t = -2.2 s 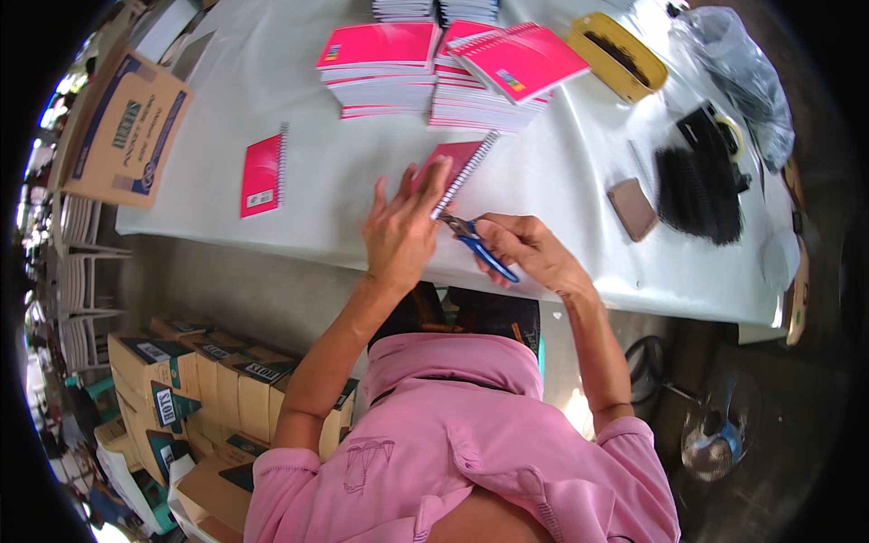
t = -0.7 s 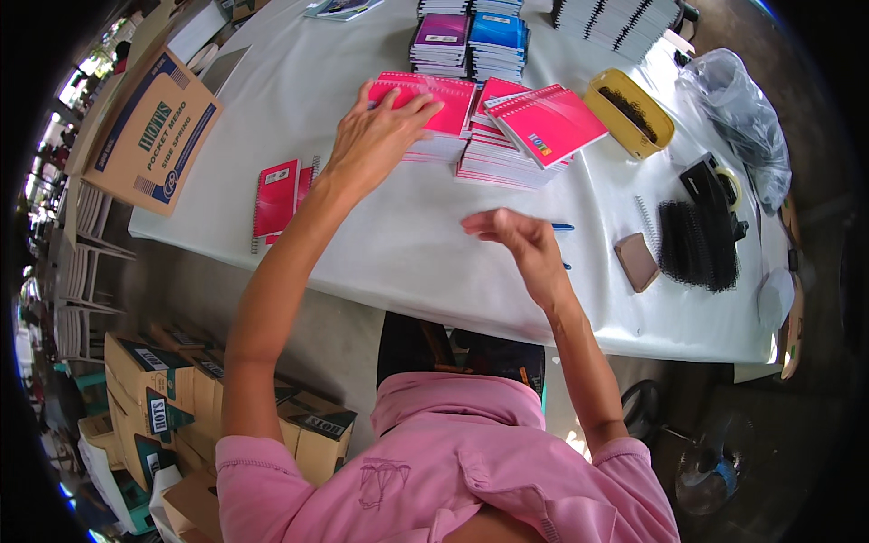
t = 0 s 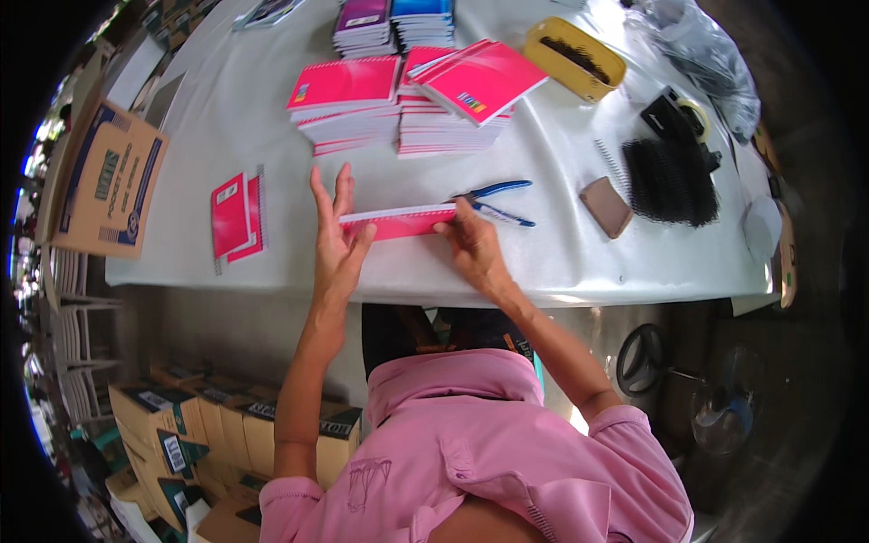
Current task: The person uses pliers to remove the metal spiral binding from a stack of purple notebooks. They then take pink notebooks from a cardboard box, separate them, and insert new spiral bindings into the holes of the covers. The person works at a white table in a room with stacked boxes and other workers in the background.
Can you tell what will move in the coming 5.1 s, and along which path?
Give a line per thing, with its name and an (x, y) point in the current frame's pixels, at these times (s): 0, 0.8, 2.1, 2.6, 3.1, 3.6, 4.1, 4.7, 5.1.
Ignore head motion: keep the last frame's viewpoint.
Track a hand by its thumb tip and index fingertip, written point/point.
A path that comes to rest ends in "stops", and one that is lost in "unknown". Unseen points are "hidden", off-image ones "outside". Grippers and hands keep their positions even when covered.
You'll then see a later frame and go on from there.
pink notebook with punched holes: (398, 223) (399, 222) hidden (400, 221) (419, 224) (432, 229) (415, 223) (402, 222) (391, 228)
left hand: (379, 221)/(313, 168) (465, 223)/(458, 175) unknown
right hand: (438, 226)/(442, 218) (616, 153)/(618, 146) (419, 347)/(404, 315) (432, 321)/(430, 306) (554, 297)/(542, 280) (564, 283)/(559, 271) (588, 352)/(588, 339) (534, 233)/(545, 210) (534, 249)/(535, 225)

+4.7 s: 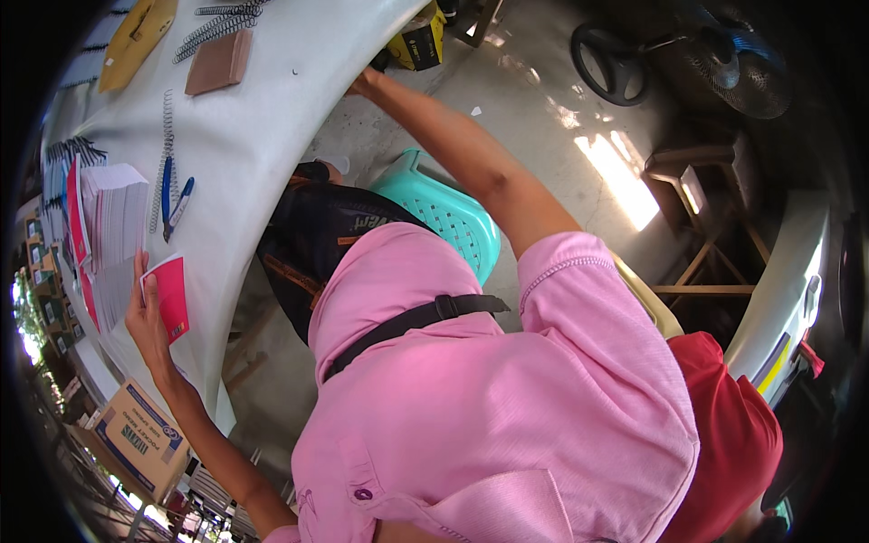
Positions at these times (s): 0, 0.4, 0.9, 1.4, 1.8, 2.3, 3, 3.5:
pink notebook with punched holes: (167, 299) (169, 308) (174, 393) (278, 464) (335, 452) (355, 435) (197, 384) (172, 247)
left hand: (147, 272)/(137, 254) (148, 277)/(140, 259) (148, 409)/(136, 385) (266, 481)/(258, 471) (324, 463)/(317, 463) (346, 442)/(340, 445) (208, 383)/(169, 377) (217, 239)/(187, 203)
right hand: (304, 106)/(293, 81) (323, 112)/(302, 99) (329, 229)/(314, 217) (165, 159)/(154, 155) (157, 167)/(152, 170) (138, 224)/(133, 238) (177, 197)/(155, 217) (351, 52)/(316, 39)

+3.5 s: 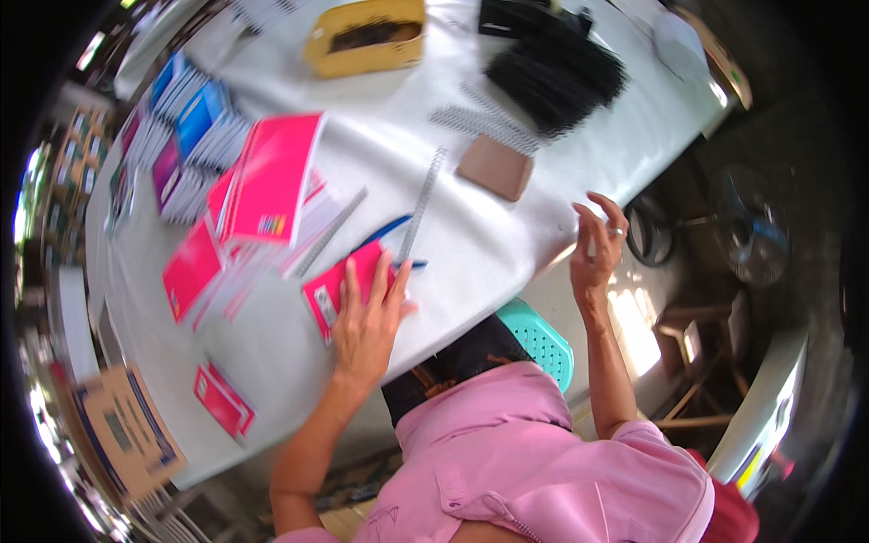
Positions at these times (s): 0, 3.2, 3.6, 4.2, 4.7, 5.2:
right hand: (582, 226)/(576, 208) (488, 318)/(487, 321) (472, 319)/(468, 322) (656, 230)/(653, 223) (463, 219)/(457, 207) (388, 225)/(384, 216)

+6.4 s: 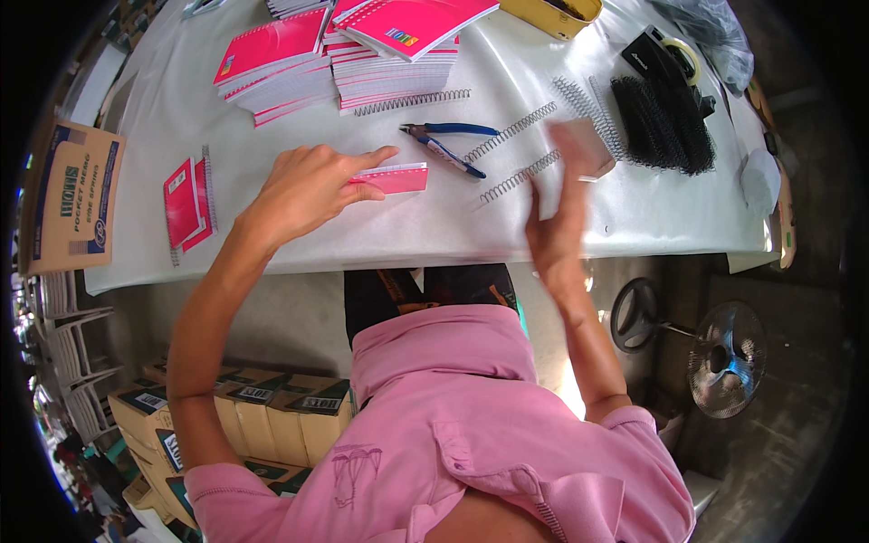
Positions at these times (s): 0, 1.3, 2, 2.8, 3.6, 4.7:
pink notebook with punched holes: (382, 179) (371, 185) (372, 182) (381, 194) (368, 176) (373, 164)
brown rectangular pad: (587, 148) (587, 148) (587, 148) (586, 151) (443, 136) (427, 130)
black spiral coil: (520, 176) (477, 164) (467, 156) (478, 190) (471, 167) (456, 153)
left hand: (376, 192)/(390, 149) (410, 189)/(417, 138) (404, 179)/(408, 132) (413, 211)/(434, 172) (399, 188)/(380, 142) (384, 180)/(374, 144)
right hand: (523, 187)/(545, 130) (476, 169)/(471, 151) (442, 167)/(438, 147) (600, 164)/(575, 141) (452, 157)/(429, 144) (439, 139)/(425, 131)

